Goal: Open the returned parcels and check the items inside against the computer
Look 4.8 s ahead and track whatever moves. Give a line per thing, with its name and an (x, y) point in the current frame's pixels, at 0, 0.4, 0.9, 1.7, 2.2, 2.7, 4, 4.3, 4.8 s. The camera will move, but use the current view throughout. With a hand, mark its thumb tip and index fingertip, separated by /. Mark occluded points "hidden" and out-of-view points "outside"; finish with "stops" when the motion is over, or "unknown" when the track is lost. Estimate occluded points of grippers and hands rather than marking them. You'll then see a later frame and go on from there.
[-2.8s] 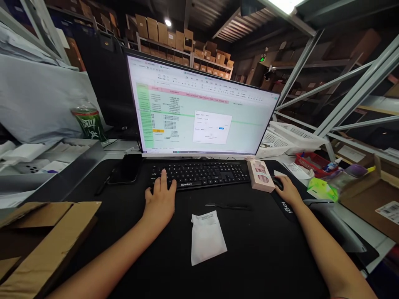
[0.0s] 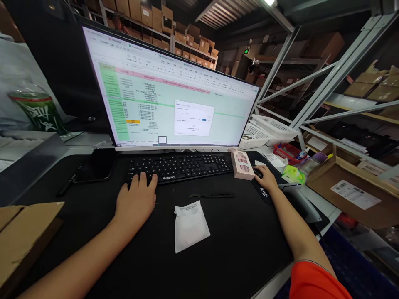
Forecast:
left hand: (150, 191)/(154, 175) (150, 191)/(154, 175) (149, 191)/(153, 175) (150, 191)/(154, 175) (151, 191)/(154, 175) (151, 188)/(159, 173) (156, 187)/(160, 174) stops

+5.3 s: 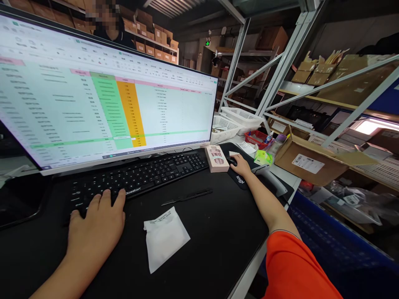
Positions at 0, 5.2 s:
left hand: (118, 207)/(120, 191) (148, 263)/(125, 241)

